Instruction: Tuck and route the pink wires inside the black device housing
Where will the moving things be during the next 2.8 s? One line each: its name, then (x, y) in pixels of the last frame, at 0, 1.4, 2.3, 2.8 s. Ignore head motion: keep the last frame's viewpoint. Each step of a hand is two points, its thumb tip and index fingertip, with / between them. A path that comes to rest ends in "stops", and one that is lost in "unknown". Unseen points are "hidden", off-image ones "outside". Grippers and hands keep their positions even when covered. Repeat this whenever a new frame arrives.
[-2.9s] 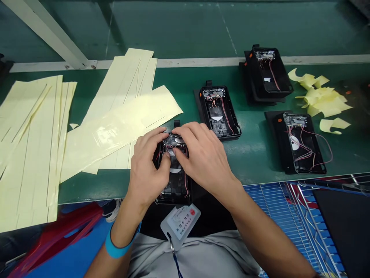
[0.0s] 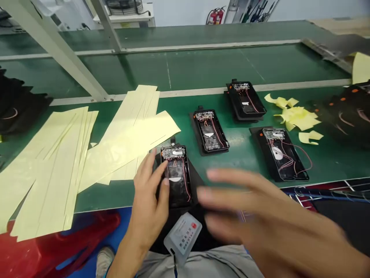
left hand: (168, 180)/(172, 162) (177, 183)/(171, 157) (179, 183)/(172, 157) (173, 182)/(170, 158)
right hand: (226, 224)/(198, 215) (177, 178)/(168, 161) (182, 177)/(172, 161) (184, 173)/(172, 161)

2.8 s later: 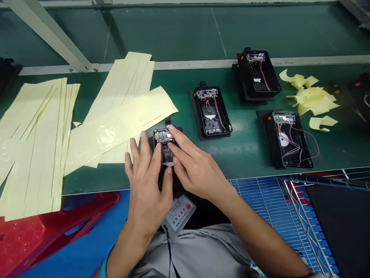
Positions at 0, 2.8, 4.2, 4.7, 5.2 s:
black device housing with circuit board: (168, 159) hidden (164, 163) (161, 164) (164, 161)
left hand: (166, 166)/(163, 140) (120, 166)/(124, 150) (156, 153)/(155, 130) (154, 153)/(153, 130) (153, 153)/(153, 130)

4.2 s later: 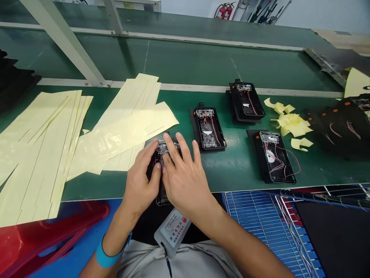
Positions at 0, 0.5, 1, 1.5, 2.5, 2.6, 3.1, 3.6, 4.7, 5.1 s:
right hand: (166, 167)/(163, 152) (179, 179)/(169, 169) (169, 172)/(161, 159) (169, 172)/(161, 159) (170, 168)/(162, 157) (169, 169)/(162, 157) (173, 181)/(164, 167) (166, 172)/(160, 156) (172, 175)/(164, 158) (171, 177)/(163, 163)

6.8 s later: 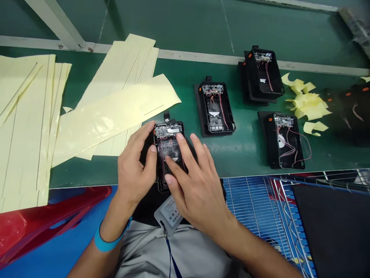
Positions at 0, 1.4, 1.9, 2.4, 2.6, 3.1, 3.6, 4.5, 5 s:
thin pink wires: (164, 152) (162, 149) (162, 147) (161, 147) (161, 147) (158, 142) (161, 146) (162, 146) (163, 148)
left hand: (155, 147)/(156, 123) (156, 146)/(156, 122) (156, 146)/(155, 123) (156, 146)/(155, 123) (155, 146)/(155, 123) (156, 147)/(160, 124) (158, 151)/(158, 125) (161, 161)/(160, 126) (163, 163)/(159, 126)
right hand: (169, 177)/(166, 157) (161, 182)/(175, 197) (146, 199)/(162, 198) (161, 196)/(176, 194) (161, 204)/(178, 200) (157, 180)/(180, 207) (193, 140)/(198, 179) (209, 134)/(211, 162) (215, 134)/(214, 149)

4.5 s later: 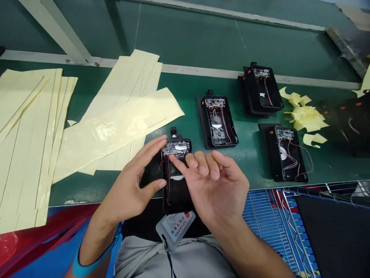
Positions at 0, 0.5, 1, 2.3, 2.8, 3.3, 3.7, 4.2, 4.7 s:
right hand: (217, 153)/(218, 181) (222, 152)/(221, 167) (222, 149)/(222, 166) (213, 148)/(215, 161) (213, 147)/(213, 160) (221, 147)/(219, 163) (222, 147)/(217, 162) (227, 150)/(223, 166) (226, 150)/(218, 166)

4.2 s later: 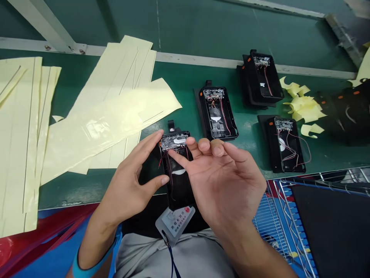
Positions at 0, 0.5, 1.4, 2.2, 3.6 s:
left hand: (168, 175)/(162, 134) (169, 174)/(162, 133) (169, 174)/(162, 133) (168, 175)/(163, 138) (162, 209)/(157, 178)
right hand: (229, 142)/(225, 159) (228, 142)/(221, 160) (233, 142)/(231, 155) (309, 166)/(302, 187) (199, 206)/(200, 178)

